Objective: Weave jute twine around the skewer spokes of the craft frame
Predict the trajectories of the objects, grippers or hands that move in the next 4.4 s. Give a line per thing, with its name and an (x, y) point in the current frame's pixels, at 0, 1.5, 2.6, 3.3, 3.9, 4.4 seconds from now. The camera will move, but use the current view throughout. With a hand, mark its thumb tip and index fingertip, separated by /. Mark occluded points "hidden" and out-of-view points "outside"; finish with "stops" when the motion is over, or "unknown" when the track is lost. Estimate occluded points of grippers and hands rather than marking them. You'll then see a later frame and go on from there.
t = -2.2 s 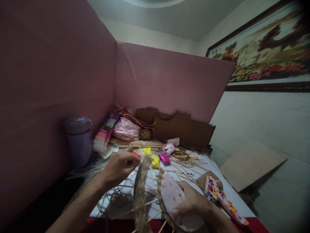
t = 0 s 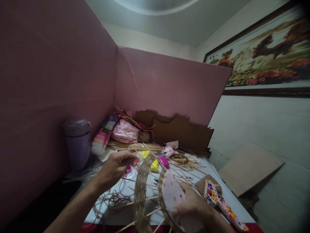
fan-shaped woven skewer frame: (160, 190) (166, 192) (161, 189) (161, 186) (168, 180) (168, 180)
loose jute twine strand: (112, 197) (112, 198) (113, 200) (116, 203) (117, 200) (115, 200)
left hand: (136, 161)/(139, 162) (126, 149)/(138, 169) (136, 164)/(139, 166) (137, 166)/(139, 168) (136, 165)/(142, 166) (138, 164)/(136, 177)
right hand: (175, 217)/(166, 197) (191, 232)/(171, 200) (174, 213)/(166, 194) (174, 207)/(169, 192) (178, 196)/(174, 186) (178, 197)/(173, 186)

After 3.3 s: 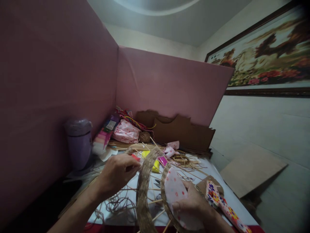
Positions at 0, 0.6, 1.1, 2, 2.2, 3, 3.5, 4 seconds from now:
fan-shaped woven skewer frame: (162, 186) (169, 180) (169, 180) (170, 175) (170, 174) (169, 175) (170, 174) (173, 174)
loose jute twine strand: (116, 203) (118, 200) (116, 200) (122, 196) (123, 195) (125, 195) (131, 200) (128, 205)
left hand: (138, 166)/(140, 168) (137, 165)/(143, 166) (139, 164)/(136, 177) (141, 160)/(144, 168) (142, 163)/(144, 167) (138, 164)/(140, 165) (142, 169)/(144, 171) (141, 171)/(147, 174)
right hand: (175, 208)/(170, 192) (179, 196)/(175, 187) (180, 198)/(174, 187) (180, 191)/(174, 181) (179, 191)/(174, 181) (176, 185)/(174, 178) (177, 183)/(174, 175) (180, 179)/(178, 174)

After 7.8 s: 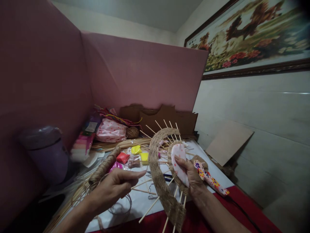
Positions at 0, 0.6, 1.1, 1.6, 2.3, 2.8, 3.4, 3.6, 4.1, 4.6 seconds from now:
fan-shaped woven skewer frame: (170, 159) (171, 157) (171, 156) (174, 154) (175, 156) (175, 155) (179, 153) (180, 152) (179, 151) (167, 139)
loose jute twine strand: (122, 205) (122, 208) (92, 191) (92, 195) (95, 196) (96, 195) (98, 194) (98, 195) (96, 202) (87, 208)
left hand: (139, 182)/(147, 173) (141, 186)/(149, 180) (143, 189)/(151, 177) (145, 189)/(153, 184) (148, 189)/(156, 185) (144, 187)/(156, 178) (146, 191)/(156, 189) (146, 189)/(155, 185) (147, 189)/(154, 185) (139, 176)/(145, 169)
right hand: (174, 157)/(175, 157) (176, 154)/(176, 153) (177, 154)/(179, 154) (179, 152)/(181, 152) (180, 153)/(182, 153) (180, 153)/(180, 152) (184, 151)/(185, 150) (186, 150)/(188, 150) (185, 150)/(188, 151) (174, 139)/(178, 140)

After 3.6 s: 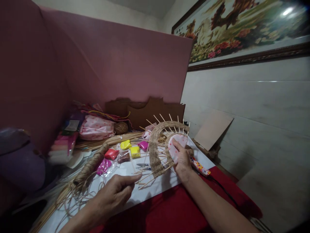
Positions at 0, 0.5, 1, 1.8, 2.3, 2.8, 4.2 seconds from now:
fan-shaped woven skewer frame: (167, 142) (166, 142) (154, 132) (155, 136) (155, 135) (157, 134) (158, 134)
loose jute twine strand: (81, 196) (79, 204) (68, 212) (75, 212) (74, 213) (76, 214) (84, 209)
left hand: (134, 183)/(143, 177) (135, 182)/(142, 177) (126, 171)/(132, 163) (129, 175)/(135, 172) (130, 178)/(135, 175) (129, 180)/(138, 166) (140, 181)/(143, 170)
right hand: (173, 140)/(175, 140) (171, 140)/(175, 141) (161, 131)/(165, 131) (161, 136)/(164, 136) (162, 135)/(163, 135) stops

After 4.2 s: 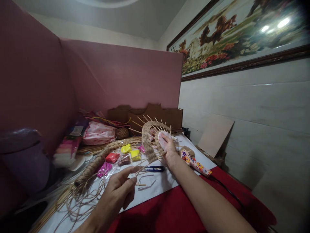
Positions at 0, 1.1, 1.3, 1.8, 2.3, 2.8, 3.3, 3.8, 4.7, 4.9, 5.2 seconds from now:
fan-shaped woven skewer frame: (156, 135) (153, 139) (154, 138) (155, 138) (157, 136) (156, 136) (154, 137) (156, 140) (152, 142) stops
loose jute twine strand: (85, 201) (86, 199) (87, 199) (86, 200) (86, 202) (82, 203) (78, 204) (78, 203) (83, 202) stops
left hand: (139, 175)/(142, 169) (145, 183)/(148, 174) (145, 184)/(147, 175) (143, 181)/(147, 174) (141, 178)/(145, 175) (136, 178)/(138, 182) (130, 170)/(131, 172) (128, 168)/(133, 168) (140, 173)/(140, 175) (142, 174)/(138, 180) (142, 174)/(138, 172)
right hand: (160, 135)/(161, 135) (156, 137)/(156, 138) (157, 137)/(157, 138) (159, 137)/(159, 138) (163, 136)/(167, 137) (162, 135)/(166, 137) (158, 137)/(162, 137) (160, 138)/(161, 139) (156, 140)/(156, 141) stops

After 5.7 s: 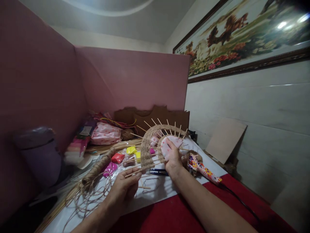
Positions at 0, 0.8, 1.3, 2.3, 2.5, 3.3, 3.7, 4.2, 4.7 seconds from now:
fan-shaped woven skewer frame: (161, 140) (160, 142) (160, 141) (155, 133) (155, 134) (155, 135) (156, 135) (157, 134) (153, 137)
loose jute twine strand: (91, 199) (85, 203) (87, 204) (83, 200) (82, 201) (81, 202) (77, 207) (77, 205) (78, 199)
left hand: (143, 173)/(143, 171) (142, 170)/(144, 170) (141, 170)/(144, 167) (130, 159)/(126, 171) (129, 159)/(125, 171) (130, 159)/(130, 168) (129, 163)/(132, 165) (129, 166)/(132, 165) (132, 161)/(135, 164)
right hand: (166, 140)/(169, 141) (165, 142)/(165, 143) (166, 140)/(165, 140) (151, 147)/(149, 145) (151, 146)/(148, 146) (151, 147)/(150, 147) (153, 146)/(152, 145) stops

